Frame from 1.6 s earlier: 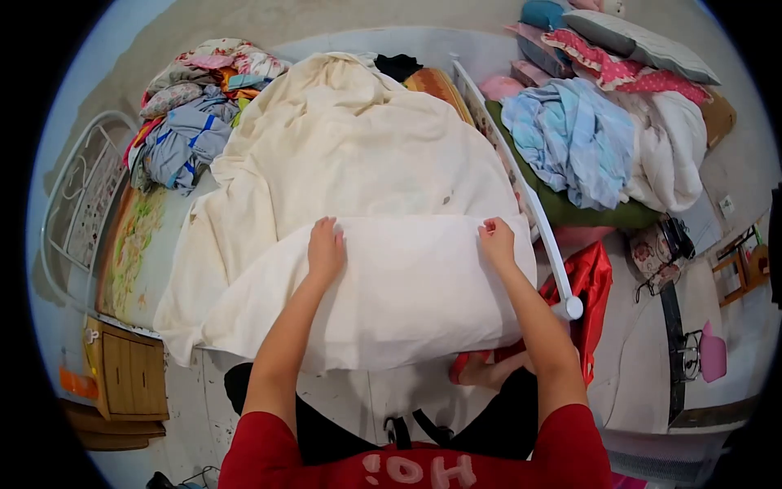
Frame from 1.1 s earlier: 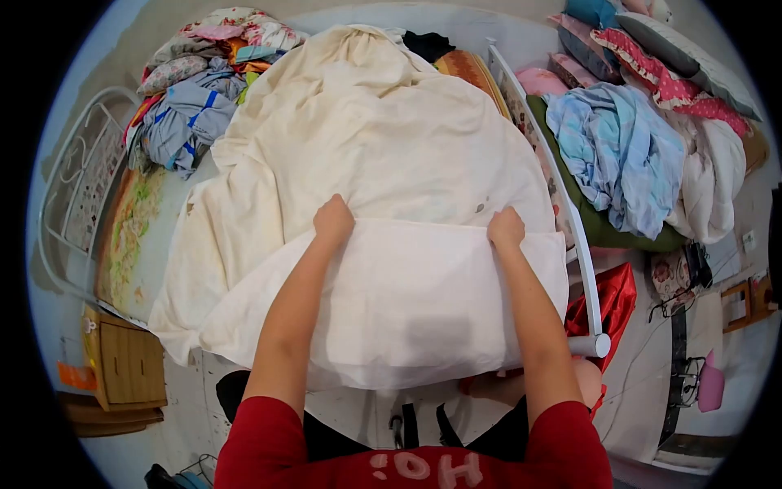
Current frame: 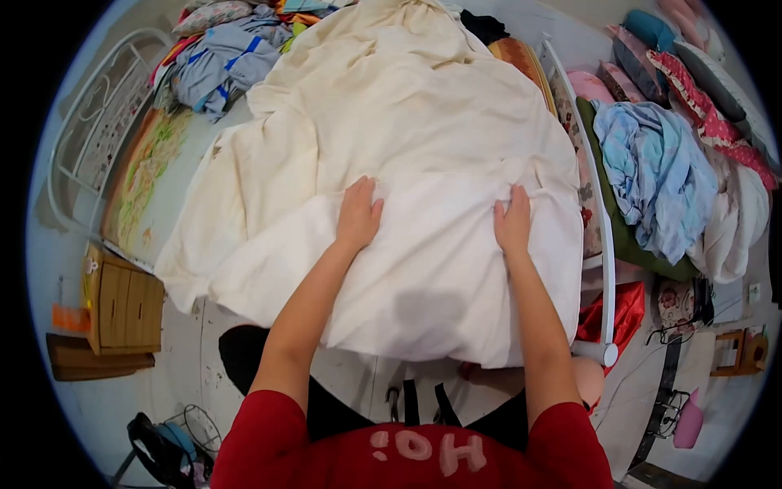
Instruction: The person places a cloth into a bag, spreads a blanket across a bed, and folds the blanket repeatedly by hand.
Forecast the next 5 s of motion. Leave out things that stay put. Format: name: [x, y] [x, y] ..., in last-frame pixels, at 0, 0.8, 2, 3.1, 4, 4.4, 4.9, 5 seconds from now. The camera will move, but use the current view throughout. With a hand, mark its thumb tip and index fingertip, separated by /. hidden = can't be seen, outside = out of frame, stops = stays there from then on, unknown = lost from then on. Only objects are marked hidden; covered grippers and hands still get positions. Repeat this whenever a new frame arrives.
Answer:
cream white blanket: [391, 183] [355, 221] [357, 173] [408, 193] [456, 224] [461, 222] [476, 201] [480, 199]
left hand: [379, 202]/[371, 184] [312, 256]/[306, 238] [297, 218]/[289, 221] [374, 279]/[377, 259] [416, 349]/[421, 344] [442, 355]/[448, 351] [573, 212]/[565, 203] [574, 214]/[559, 201]
right hand: [500, 204]/[516, 187] [384, 353]/[377, 349] [372, 166]/[387, 163] [540, 306]/[548, 291] [586, 321]/[588, 321] [567, 316]/[577, 311] [541, 295]/[552, 291] [542, 292]/[553, 289]

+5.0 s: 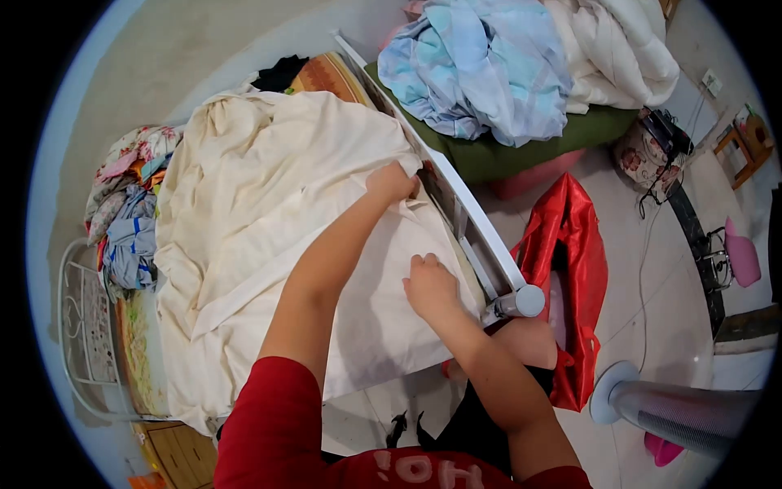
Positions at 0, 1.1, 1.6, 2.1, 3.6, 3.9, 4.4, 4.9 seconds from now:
cream white blanket: [293, 244] [306, 253] [306, 263] [279, 287] [219, 308] [212, 314] [205, 327] [180, 367]
left hand: [414, 177]/[395, 175] [421, 164]/[418, 163] [413, 202]/[402, 178] [343, 373]/[328, 348] [252, 390]/[236, 373] [238, 402]/[223, 386] [174, 400]/[170, 397] [208, 422]/[202, 412]
right hand: [407, 281]/[419, 270] [422, 283]/[436, 270] [447, 287]/[448, 281] [460, 328]/[472, 316] [350, 342]/[348, 321] [354, 338]/[351, 316] [274, 433]/[272, 428] [215, 437]/[213, 427]

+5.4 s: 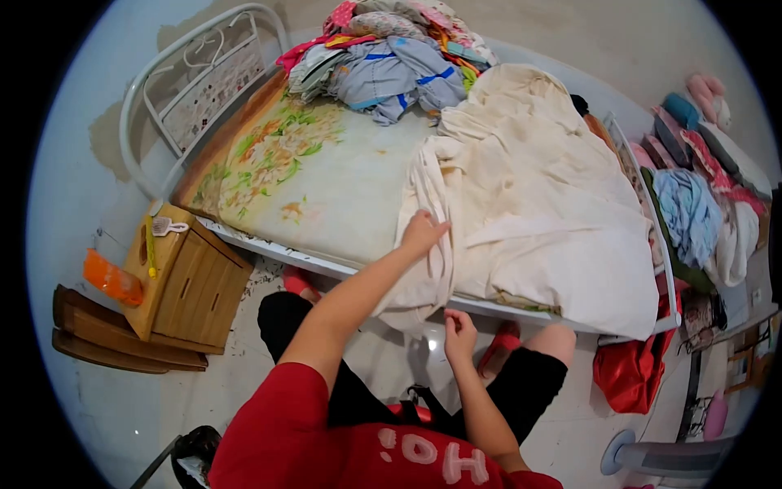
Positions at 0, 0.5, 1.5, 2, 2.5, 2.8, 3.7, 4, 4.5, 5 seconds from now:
cream white blanket: [525, 202] [444, 162] [402, 162] [386, 167] [352, 155] [358, 152] [345, 159] [344, 160] [359, 163] [395, 177]
left hand: [439, 220]/[427, 217] [306, 143]/[316, 147] [278, 170]/[282, 169] [296, 177]/[301, 177] [252, 162]/[255, 152] [266, 157]/[258, 149] [268, 172]/[256, 154] [266, 172]/[262, 155] [256, 168]/[242, 155] [264, 186]/[265, 186]
right hand: [448, 319]/[447, 312] [442, 209]/[438, 203] [257, 156]/[256, 150] [346, 168]/[356, 137] [321, 108]/[324, 102] [301, 126]/[312, 109] [291, 158]/[299, 155] [310, 151]/[317, 148] [292, 169]/[297, 165] [374, 277]/[397, 285]

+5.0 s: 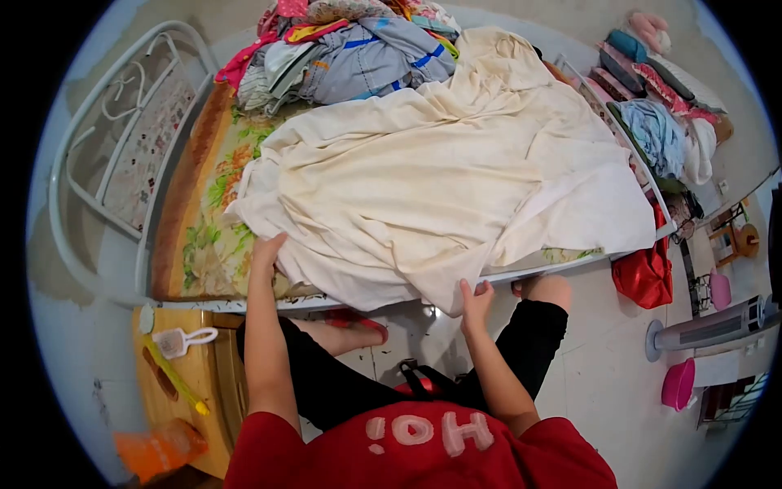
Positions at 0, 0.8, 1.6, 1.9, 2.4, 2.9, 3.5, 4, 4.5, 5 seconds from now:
cream white blanket: [452, 177] [404, 152] [343, 153] [368, 168] [376, 155] [383, 164] [393, 161] [335, 162] [335, 166] [328, 167]
left hand: [285, 233]/[280, 232] [213, 189]/[216, 185] [219, 198]/[217, 199] [257, 208]/[244, 204] [285, 224]/[285, 219] [287, 216]/[283, 210] [276, 240]/[285, 238] [238, 216]/[234, 209] [246, 220]/[230, 206] [219, 210]/[212, 209]
right hand: [464, 283]/[483, 281] [445, 104]/[429, 109] [291, 227]/[284, 218] [314, 298]/[320, 296] [265, 160]/[265, 153] [324, 200]/[322, 194] [346, 154]/[357, 144] [243, 123]/[246, 118] [250, 178]/[270, 164] [221, 188]/[224, 191]

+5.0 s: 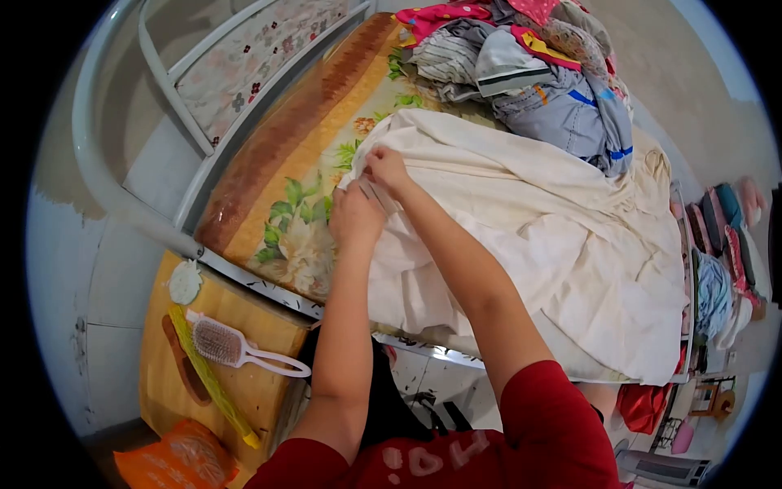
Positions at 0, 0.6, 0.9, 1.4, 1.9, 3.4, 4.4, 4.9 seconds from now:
cream white blanket: [532, 232] [564, 249] [565, 245] [517, 256] [517, 255] [545, 256] [586, 275] [584, 275]
left hand: [375, 201]/[358, 188] [398, 231]/[375, 208] [373, 225]/[368, 228] [288, 220]/[276, 207] [302, 236]/[295, 215] [402, 308]/[401, 305] [599, 289]/[597, 279] [618, 281]/[629, 264]
right hand: [364, 155]/[364, 160] [475, 361]/[500, 332] [478, 320]/[480, 311] [414, 346]/[404, 344] [487, 301]/[491, 292] [571, 364]/[575, 356] [613, 331]/[610, 327] [612, 330]/[610, 327]

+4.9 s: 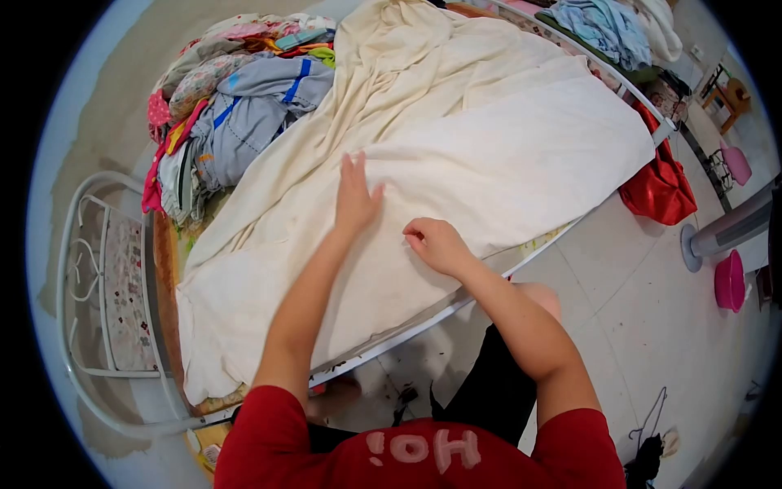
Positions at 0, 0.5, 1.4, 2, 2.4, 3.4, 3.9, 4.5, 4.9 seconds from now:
cream white blanket: [409, 183] [382, 211] [349, 227] [281, 281] [290, 273] [239, 408] stops
wooden nightstand: [208, 450] [208, 450] [208, 450] [208, 450] [208, 450] [208, 450] [257, 488] [258, 487] outside
left hand: [377, 184]/[364, 158] [362, 342]/[357, 332] [315, 359]/[307, 346] [203, 379]/[201, 383] [198, 387]/[192, 386] outside outside outside outside
right hand: [411, 238]/[410, 235] [402, 276]/[401, 263] [406, 343]/[406, 336] [294, 390]/[281, 380] [256, 378]/[253, 376] [255, 467]/[252, 463] [218, 421]/[216, 403] [222, 427]/[228, 420] [229, 445]/[234, 440]

